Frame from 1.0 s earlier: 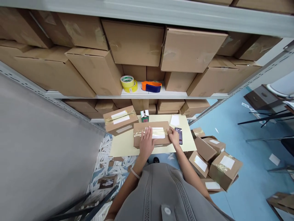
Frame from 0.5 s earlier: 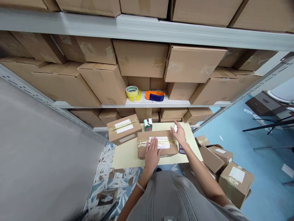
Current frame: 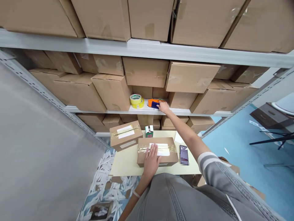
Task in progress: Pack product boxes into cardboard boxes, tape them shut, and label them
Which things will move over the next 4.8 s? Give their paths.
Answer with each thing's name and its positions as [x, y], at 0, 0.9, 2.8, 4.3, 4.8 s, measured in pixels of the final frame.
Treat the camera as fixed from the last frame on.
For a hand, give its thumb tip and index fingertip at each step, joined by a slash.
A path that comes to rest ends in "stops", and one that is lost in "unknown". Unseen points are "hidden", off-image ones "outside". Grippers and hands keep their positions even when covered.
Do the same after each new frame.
orange and blue tape dispenser: [155, 104] [172, 140] [170, 143] [154, 146] [154, 146]
right hand: [157, 105]/[158, 102] [176, 130]/[181, 139] [174, 133]/[180, 141] [155, 137]/[163, 144] [156, 136]/[162, 146]

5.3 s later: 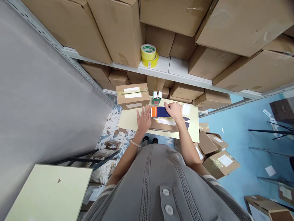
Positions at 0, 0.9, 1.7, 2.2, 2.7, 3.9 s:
brown cardboard shipping box: [162, 122] [166, 118] stops
orange and blue tape dispenser: [160, 112] [203, 116] [191, 114] hidden hidden [173, 66]
right hand: [165, 103]/[167, 112] [210, 108]/[213, 116] [193, 107]/[196, 109] unknown

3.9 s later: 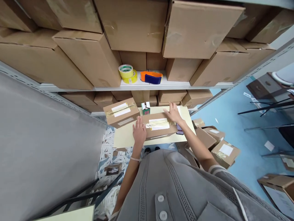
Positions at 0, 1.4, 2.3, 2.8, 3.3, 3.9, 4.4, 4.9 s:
brown cardboard shipping box: [158, 125] [164, 132] [155, 117] [155, 128] [153, 130] [152, 132] [151, 137] [149, 160]
left hand: [144, 125]/[141, 117] [132, 127]/[135, 123] [124, 125]/[131, 123] [131, 131]/[137, 129] unknown
right hand: [164, 108]/[167, 101] [192, 119]/[186, 116] [186, 131]/[185, 114] [173, 129]/[169, 127] [169, 129]/[164, 130] [166, 127]/[167, 121] [167, 138]/[168, 130] [169, 155]/[166, 143]

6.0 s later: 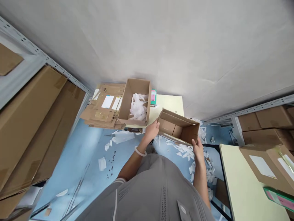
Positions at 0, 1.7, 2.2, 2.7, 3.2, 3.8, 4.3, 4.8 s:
brown cardboard shipping box: [178, 128] [175, 122] [175, 121] stops
bunch of white packing paper: [138, 107] [139, 111] [139, 110] [139, 110] [139, 90] [177, 118] [173, 116] [167, 122]
left hand: [159, 124]/[158, 120] [148, 96]/[146, 95] unknown
right hand: [192, 140]/[193, 133] [187, 133]/[188, 131] [187, 132]/[187, 130] stops

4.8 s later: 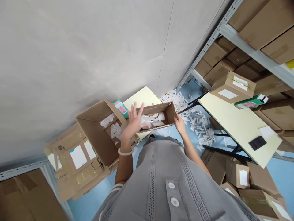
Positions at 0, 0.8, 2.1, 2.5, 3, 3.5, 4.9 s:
brown cardboard shipping box: [157, 117] [183, 118] [267, 114] [264, 115] [264, 116] [293, 111] [257, 117]
green and pink product box: [250, 103] [250, 103] [250, 103] [250, 103] [252, 102] [293, 93] [254, 117]
bunch of white packing paper: [153, 120] [225, 115] outside outside stops
left hand: [150, 123]/[144, 105] [172, 124]/[169, 114] [262, 105]/[258, 103] [270, 100]/[279, 97] [259, 101]/[262, 102] outside unknown
right hand: [175, 118]/[173, 113] [211, 122]/[203, 118] [288, 129]/[277, 128] [287, 128]/[279, 128] [287, 130]/[280, 128] outside [271, 120]/[268, 124]

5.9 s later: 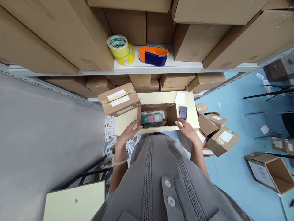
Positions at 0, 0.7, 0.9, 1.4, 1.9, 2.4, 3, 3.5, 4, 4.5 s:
orange and blue tape dispenser: [154, 56] [154, 56] [154, 56] [154, 56] [154, 56] [154, 56] [154, 56] [151, 57] [167, 92] [172, 114]
left hand: [142, 126]/[141, 122] [146, 125]/[146, 125] [146, 128]/[145, 125] [147, 132]/[145, 126] [141, 123]/[139, 120] [141, 122]/[134, 116] [156, 128]/[155, 114] [154, 127]/[155, 114] [153, 127]/[154, 113] [160, 121]/[157, 112]
right hand: [176, 121]/[177, 119] [171, 120]/[175, 122] [175, 121]/[175, 123] [167, 123]/[166, 122] [177, 116]/[175, 114] [162, 117]/[160, 109] [162, 115]/[160, 106] [151, 55]/[153, 51] [172, 81]/[174, 92] [176, 104]/[180, 113]

